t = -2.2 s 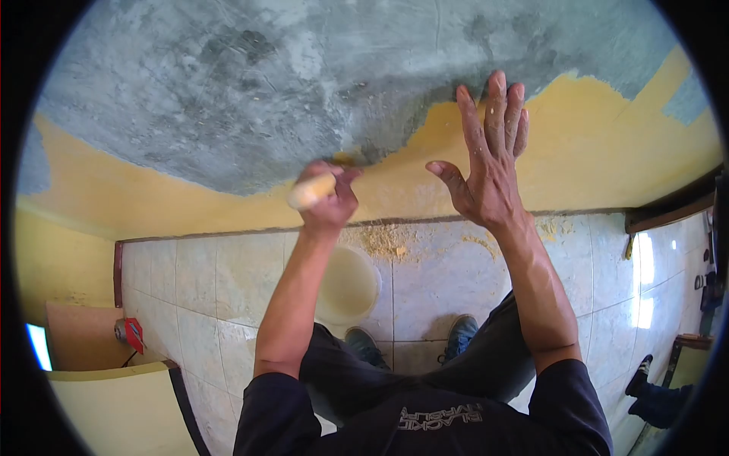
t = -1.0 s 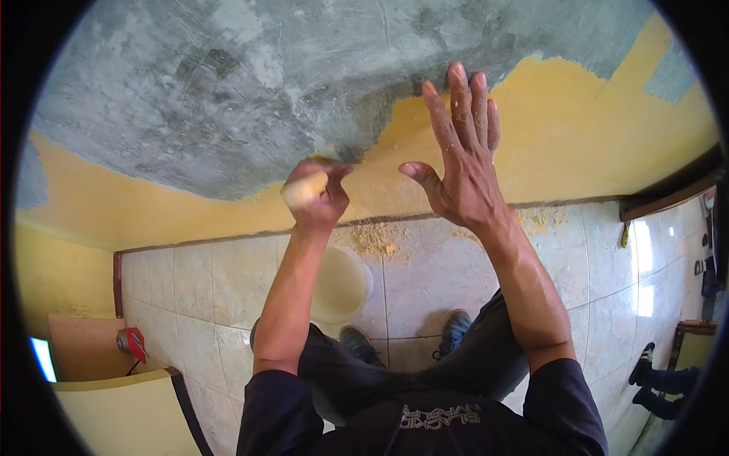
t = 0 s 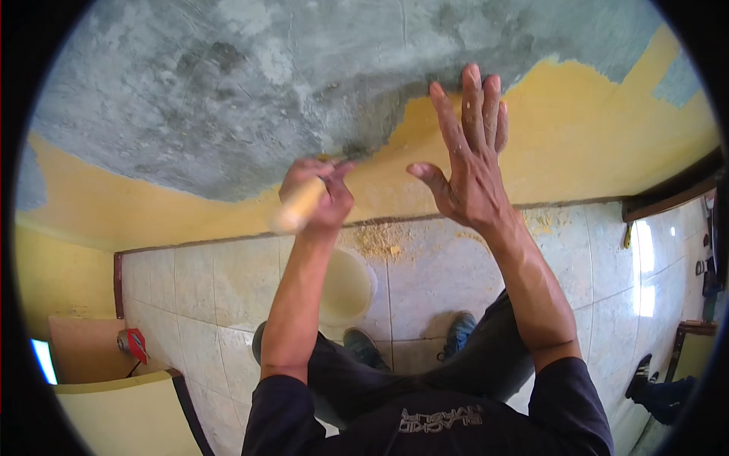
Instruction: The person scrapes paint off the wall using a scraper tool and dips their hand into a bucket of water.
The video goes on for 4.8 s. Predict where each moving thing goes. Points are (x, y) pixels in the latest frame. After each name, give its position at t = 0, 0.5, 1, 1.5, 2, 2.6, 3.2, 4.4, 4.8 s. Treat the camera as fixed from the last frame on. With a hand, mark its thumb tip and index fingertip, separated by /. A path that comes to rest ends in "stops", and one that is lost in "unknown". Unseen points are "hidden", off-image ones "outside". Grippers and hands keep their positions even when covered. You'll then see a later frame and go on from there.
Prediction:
paint scraper with wooden handle: (313, 190) (316, 182) (324, 176) (319, 172) (327, 185) (335, 185) (342, 179) (295, 138) (302, 150)
left hand: (336, 162)/(328, 167) (337, 167)/(328, 168) (350, 168)/(339, 175) (341, 161)/(337, 166) (342, 168)/(345, 174) (363, 159)/(348, 166) (363, 160)/(351, 171) (337, 134)/(309, 125) (330, 146)/(310, 138)

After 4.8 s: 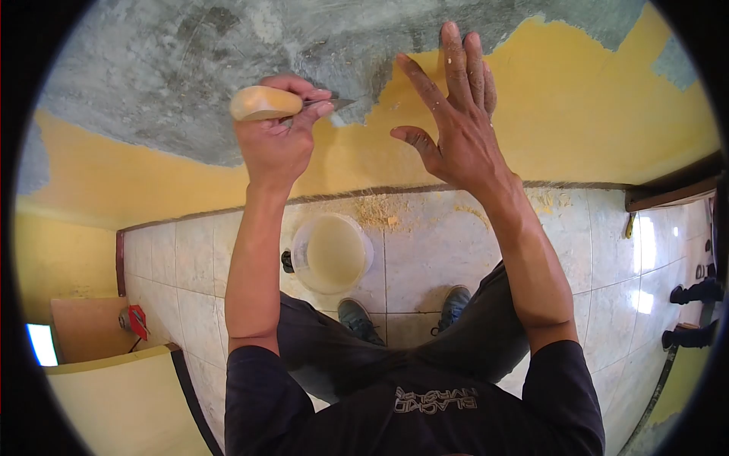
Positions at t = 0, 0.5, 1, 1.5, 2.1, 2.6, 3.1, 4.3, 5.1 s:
paint scraper with wooden handle: (292, 104) (332, 127) (326, 126) (317, 127) (316, 132) (326, 141) (312, 134) (322, 125) (310, 121)
left hand: (319, 101)/(299, 92) (342, 112)/(330, 107) (338, 112)/(328, 107) (338, 117)/(332, 112) (335, 117)/(331, 112) (349, 120)/(339, 120) (327, 129)/(328, 124) (345, 109)/(333, 105) (345, 100)/(328, 98)

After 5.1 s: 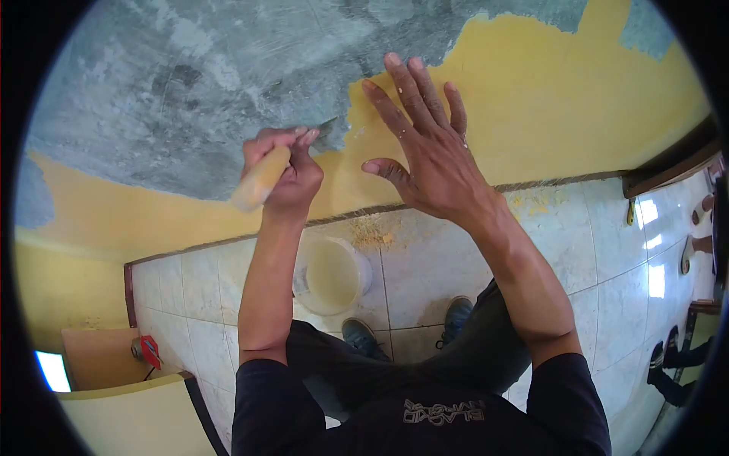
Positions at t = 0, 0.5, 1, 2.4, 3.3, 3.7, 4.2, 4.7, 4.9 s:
paint scraper with wooden handle: (278, 157) (300, 161) (304, 163) (295, 164) (295, 156) (300, 161) (313, 165) (292, 167) (304, 155)
left hand: (308, 133)/(290, 134) (315, 141)/(306, 140) (316, 144)/(305, 142) (326, 147)/(314, 150) (313, 150)/(307, 148) (321, 143)/(308, 142) (327, 150)/(321, 147) (312, 149)/(310, 145) (317, 148)/(315, 143)

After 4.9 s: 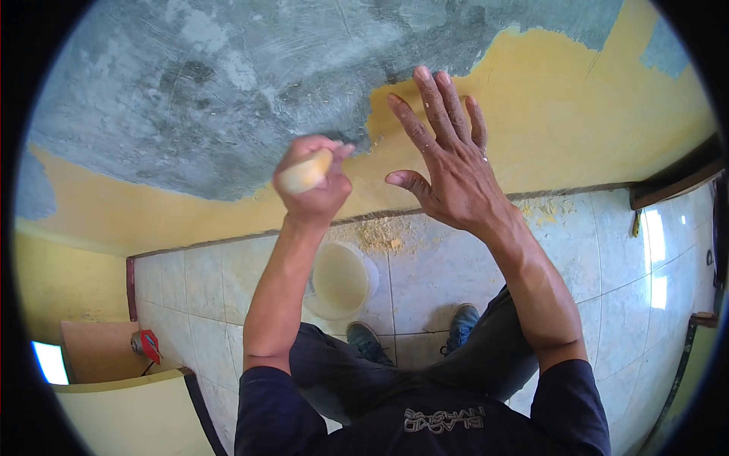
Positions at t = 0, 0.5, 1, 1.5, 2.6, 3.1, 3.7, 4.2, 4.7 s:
paint scraper with wooden handle: (320, 161) (324, 156) (330, 146) (320, 143) (367, 211) (387, 184) (342, 261) (343, 269) (344, 276)
left hand: (332, 153)/(332, 149) (327, 135)/(327, 126) (342, 127)/(336, 125) (339, 121)/(332, 118) (377, 190)/(372, 180) (305, 170)/(315, 124) (276, 224)/(283, 215) (332, 292)/(341, 275) (332, 267)/(336, 262)

